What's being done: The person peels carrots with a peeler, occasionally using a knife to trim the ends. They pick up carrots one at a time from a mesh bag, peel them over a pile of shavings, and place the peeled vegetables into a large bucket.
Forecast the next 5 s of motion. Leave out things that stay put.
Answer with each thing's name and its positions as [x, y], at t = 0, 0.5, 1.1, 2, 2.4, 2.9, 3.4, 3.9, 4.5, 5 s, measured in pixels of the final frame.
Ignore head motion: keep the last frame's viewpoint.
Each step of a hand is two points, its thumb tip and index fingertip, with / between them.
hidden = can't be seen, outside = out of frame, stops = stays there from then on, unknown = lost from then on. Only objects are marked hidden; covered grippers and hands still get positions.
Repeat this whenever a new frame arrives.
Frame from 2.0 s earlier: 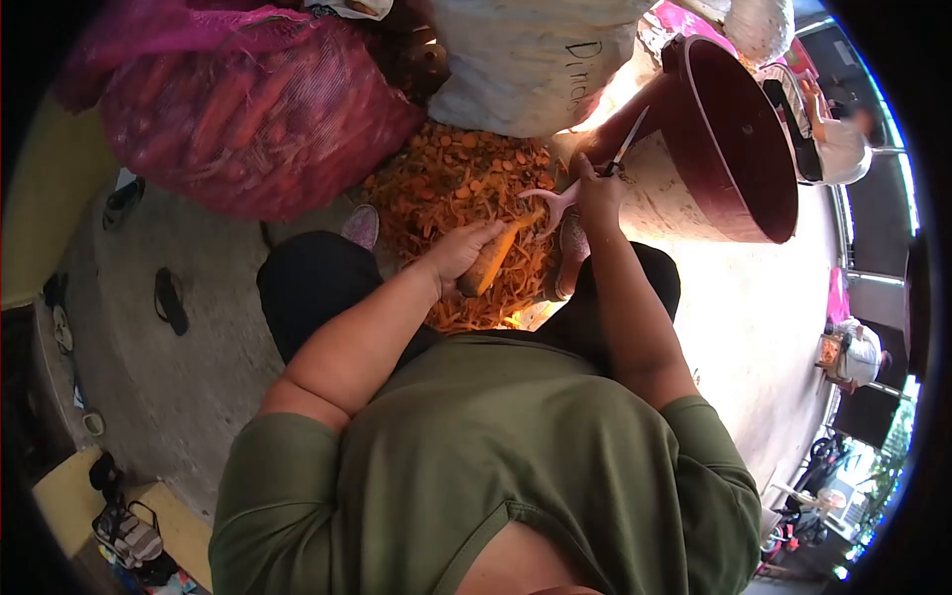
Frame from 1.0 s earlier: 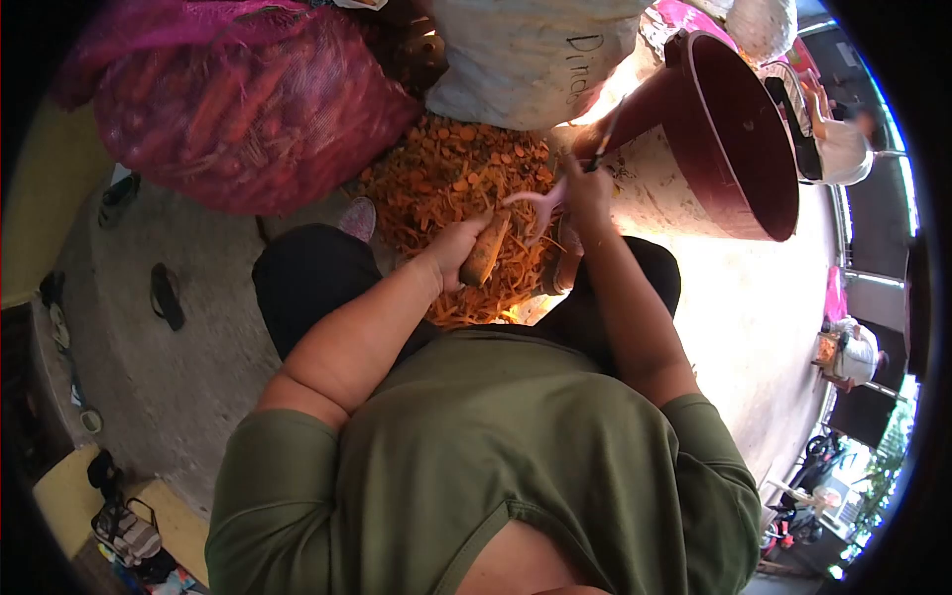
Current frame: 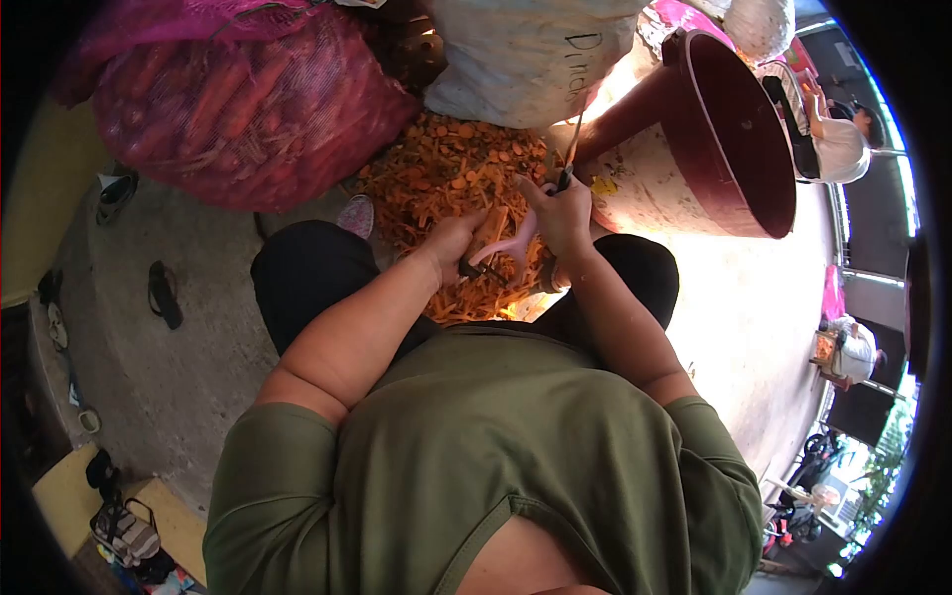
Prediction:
thick orange carrot: [482, 238] [487, 240] [496, 186] [507, 186] [506, 184] [513, 182] [507, 183] [502, 173] [501, 188] [501, 182]
pink Y-shaped peeler: [515, 245] [538, 202] [536, 160] [530, 174] [550, 148] [568, 137] [551, 151] [527, 176] [542, 150] [534, 160]
black-handled knife: [570, 156] [614, 142] [577, 90] [564, 97] [596, 85] [622, 89] [597, 91] [567, 97] [587, 92] [584, 98]
left hand: [486, 206]/[506, 216] [488, 203]/[505, 217] [497, 146]/[516, 156] [514, 144]/[530, 159] [511, 150]/[524, 166] [515, 152]/[527, 170] [509, 150]/[524, 167] [499, 143]/[519, 155] [496, 151]/[519, 166] [499, 143]/[514, 156]
right hand: [518, 182]/[540, 192] [564, 151]/[576, 166] [545, 106]/[563, 119] [529, 116]/[550, 134] [560, 99]/[573, 123] [577, 96]/[589, 122] [563, 96]/[574, 120] [527, 118]/[545, 138] [555, 100]/[566, 121] [540, 115]/[555, 128]

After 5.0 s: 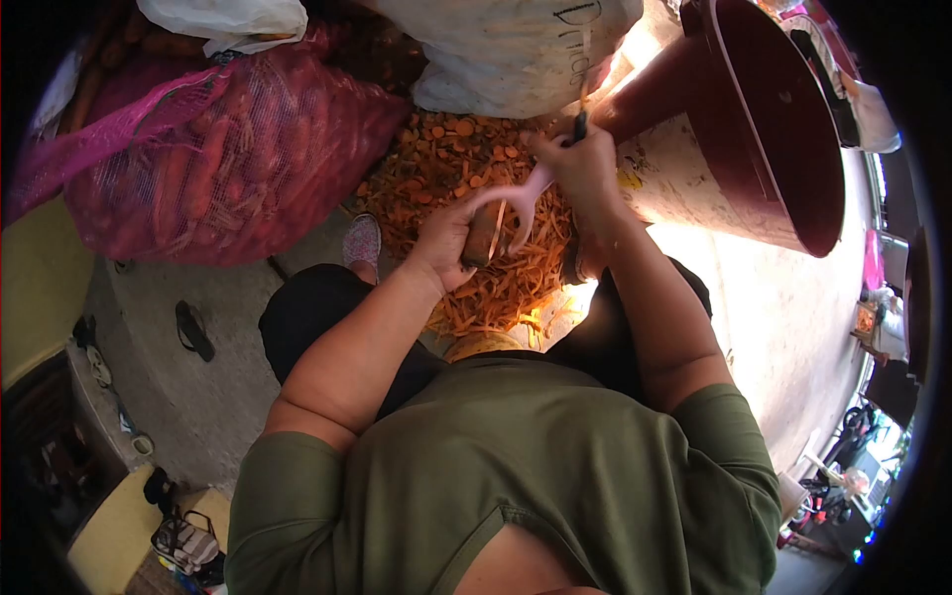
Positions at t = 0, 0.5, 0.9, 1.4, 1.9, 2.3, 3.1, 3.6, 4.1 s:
thick orange carrot: [483, 234] [485, 236] [488, 230] [485, 230] [482, 223] [498, 241] [498, 237] [456, 191] [469, 206]
pink Y-shaped peeler: [524, 196] [520, 207] [549, 172] [522, 215] [512, 237] [557, 159] [565, 155] [561, 286] [577, 277]
black-handled knife: [582, 104] [579, 119] [614, 93] [577, 123] [546, 118] [623, 84] [633, 83] [486, 201] [481, 202]
left hand: [475, 186]/[499, 195] [481, 188]/[506, 199] [484, 194]/[508, 206] [484, 189]/[510, 196] [479, 193]/[507, 201] [489, 208]/[514, 217] [494, 205]/[513, 223] [476, 208]/[463, 196] [480, 233]/[476, 224]
right hand: [525, 138]/[549, 148] [529, 144]/[544, 145] [566, 119]/[577, 126] [529, 143]/[546, 150] [510, 164]/[528, 165] [574, 115]/[588, 124] [592, 103]/[603, 118] [497, 213]/[538, 244] [499, 213]/[531, 245]

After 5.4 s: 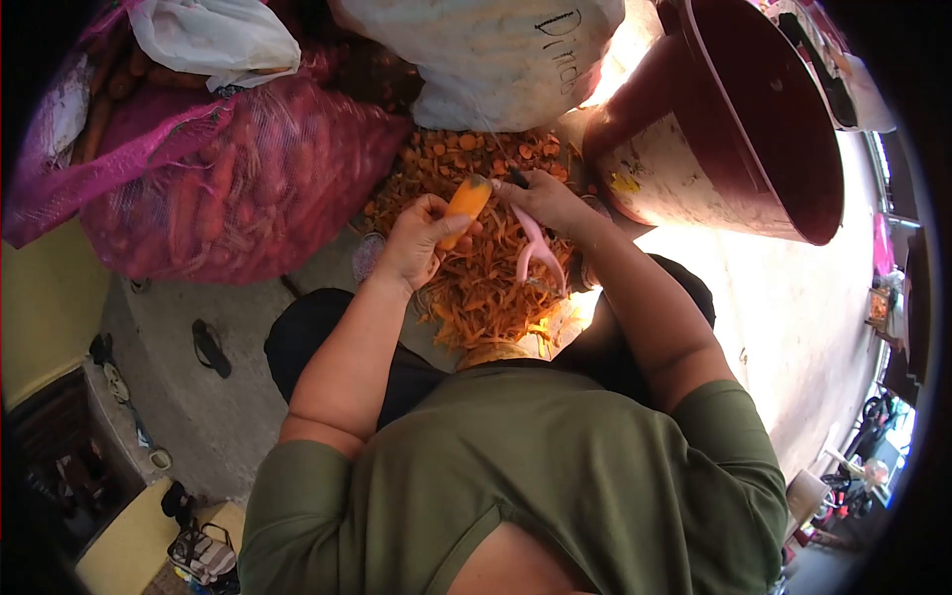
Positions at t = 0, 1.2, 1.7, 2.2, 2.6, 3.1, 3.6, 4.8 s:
thick orange carrot: [464, 210] [453, 215] [461, 225] [462, 227] [485, 236] [480, 226] [485, 244] [493, 245]
pink Y-shaped peeler: [535, 245] [567, 282] [565, 283] [569, 280] [544, 271] [525, 218] [527, 207] [538, 187]
black-handled knife: [513, 177] [463, 210] [466, 212] [465, 210] [492, 196] [549, 116] [556, 108] [580, 100]
left hand: [461, 218]/[458, 201] [464, 227]/[454, 216] [473, 244]/[471, 234] [479, 248]/[474, 244] [483, 236]/[475, 217] [498, 251]/[488, 229] [499, 264]/[483, 244] [502, 266]/[482, 239]
right hand: [491, 186]/[509, 200] [476, 217]/[522, 252] [479, 224]/[514, 254] [479, 222]/[518, 251] [488, 205]/[525, 237] [507, 144]/[522, 153] [516, 139]/[539, 155] [535, 131]/[560, 157]

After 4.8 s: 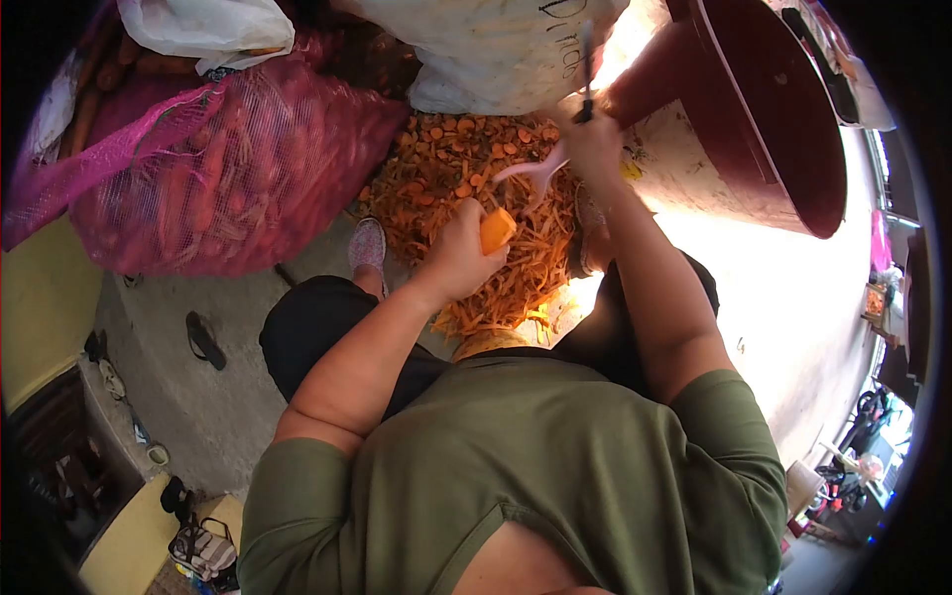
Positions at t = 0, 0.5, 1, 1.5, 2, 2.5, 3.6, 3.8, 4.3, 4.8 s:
thick orange carrot: [495, 231] [485, 221] [485, 229] [491, 225] [497, 257] [500, 281] hidden hidden hidden hidden
pink Y-shaped peeler: [541, 171] [545, 170] [533, 183] [562, 152] [590, 160] [563, 234] [567, 253] [528, 245] [514, 257] [510, 218]
black-handled knife: [586, 83] [581, 88] [576, 88] [623, 72] [658, 88] [624, 123] [588, 126] [582, 126] [490, 152] [542, 148]
left hand: [504, 252]/[484, 224] [504, 229]/[495, 214] [476, 193]/[502, 223] [506, 214]/[508, 227] [511, 291]/[510, 256] [508, 309]/[486, 280] [562, 276]/[553, 247] [524, 266]/[516, 244] [518, 248]/[511, 243] [508, 224]/[502, 216]
right hand: [540, 113]/[564, 141] [551, 103]/[555, 133] [535, 104]/[550, 131] [578, 87]/[591, 127] [622, 104]/[624, 135] [591, 158]/[600, 186] [598, 190]/[591, 204] [579, 178]/[581, 174] [504, 188]/[517, 203] [541, 141]/[530, 166]

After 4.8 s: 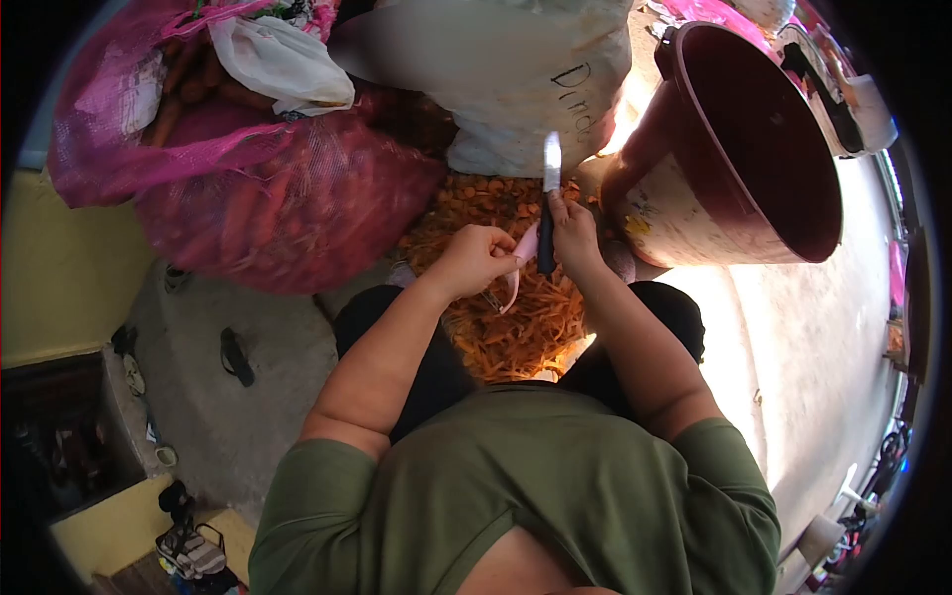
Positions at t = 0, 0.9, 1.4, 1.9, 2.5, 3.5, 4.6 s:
pink Y-shaped peeler: [519, 257] [510, 230] [511, 233] [520, 236] [517, 254] [514, 253] [530, 268]
black-handled knife: [549, 201] [552, 173] [551, 168] [510, 184] [510, 183] [505, 202] [539, 184]
left hand: [517, 261]/[514, 256] [504, 244]/[504, 233] [502, 246]/[505, 235] [513, 249]/[515, 243] [508, 270]/[497, 261] [509, 264]/[502, 258] [532, 285]/[517, 279]
right hand: [547, 194]/[539, 216] [557, 212]/[547, 175] [550, 191]/[554, 196] [530, 196]/[530, 231] [521, 216]/[523, 229] [521, 222]/[531, 229] [529, 211]/[532, 236]

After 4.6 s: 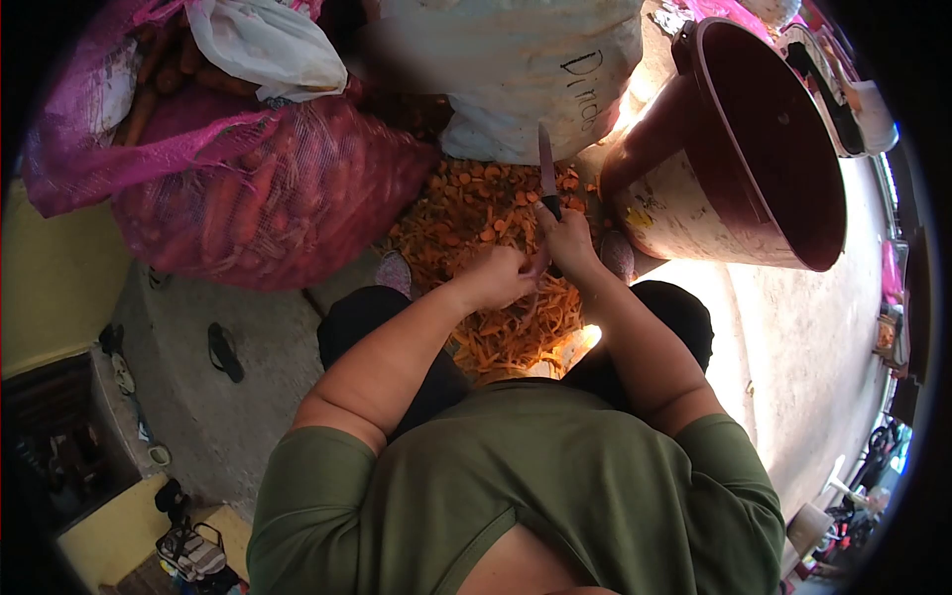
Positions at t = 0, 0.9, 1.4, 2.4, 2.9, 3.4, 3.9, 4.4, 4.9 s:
pink Y-shaped peeler: [537, 268] [523, 264] [548, 264] [539, 249] [534, 258] [532, 266] [529, 267] [540, 246] [575, 221]
black-handled knife: [547, 178] [529, 170] [564, 164] [583, 163] [531, 178] [524, 183] [528, 184] [546, 165] [594, 149]
orange carrot: hidden hidden [359, 173] [513, 278] [510, 279] [500, 281] stops
left hand: [539, 286]/[523, 279] [230, 62]/[223, 66] [326, 177]/[339, 164] [530, 271]/[531, 256] [527, 280]/[532, 262] [499, 249]/[523, 259] [502, 258]/[521, 261] [500, 262]/[518, 266] [490, 263]/[516, 262]
right hand: [537, 207]/[538, 233] [530, 193]/[531, 209] [555, 180]/[556, 201] [556, 190]/[566, 192] [534, 218]/[550, 222] [524, 238]/[553, 238] [525, 232]/[558, 233] [538, 216]/[570, 226] [578, 196]/[603, 213]

